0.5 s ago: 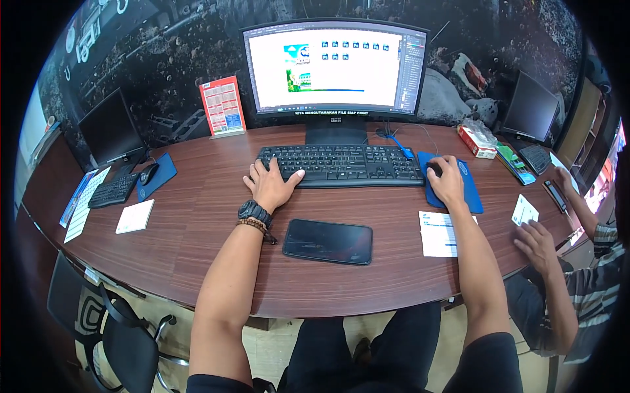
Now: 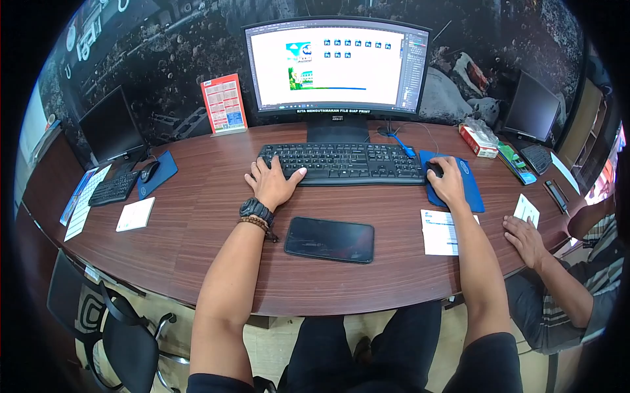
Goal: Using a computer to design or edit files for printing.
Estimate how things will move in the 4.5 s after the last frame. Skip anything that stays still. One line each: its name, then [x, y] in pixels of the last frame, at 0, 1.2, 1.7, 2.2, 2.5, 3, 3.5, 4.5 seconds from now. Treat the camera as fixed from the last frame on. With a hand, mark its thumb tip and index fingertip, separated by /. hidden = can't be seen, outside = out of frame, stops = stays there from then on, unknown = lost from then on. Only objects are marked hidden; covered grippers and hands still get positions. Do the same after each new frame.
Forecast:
right hand: [432, 171]/[434, 161] [432, 171]/[434, 161] [397, 159]/[395, 150] [336, 158]/[335, 151] [340, 159]/[339, 153] [328, 160]/[328, 154] [326, 160]/[325, 156] [398, 154]/[396, 150]

